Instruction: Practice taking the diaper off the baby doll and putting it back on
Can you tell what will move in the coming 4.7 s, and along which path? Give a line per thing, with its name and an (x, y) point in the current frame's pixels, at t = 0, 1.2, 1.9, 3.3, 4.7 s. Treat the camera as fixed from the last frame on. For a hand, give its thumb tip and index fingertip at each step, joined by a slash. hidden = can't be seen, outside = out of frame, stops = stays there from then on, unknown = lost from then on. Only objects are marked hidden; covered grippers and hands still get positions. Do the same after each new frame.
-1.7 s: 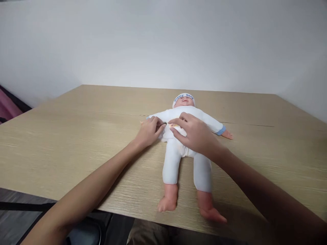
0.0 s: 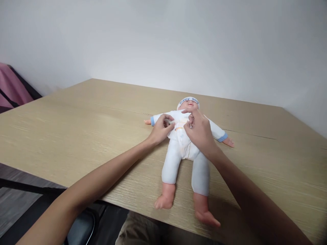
baby doll in white outfit: (187, 131) (187, 131) (187, 131) (187, 131) (227, 190)
white diaper with orange print: (184, 142) (189, 139) (190, 139) (189, 142) (244, 211)
left hand: (175, 122)/(172, 120) (185, 151)/(179, 151) (184, 150)/(174, 143) (181, 142)/(178, 142) (178, 172)/(161, 161)
right hand: (190, 124)/(183, 115) (191, 159)/(190, 154) (196, 151)/(205, 148) (198, 152)/(199, 150) (228, 155)/(223, 144)

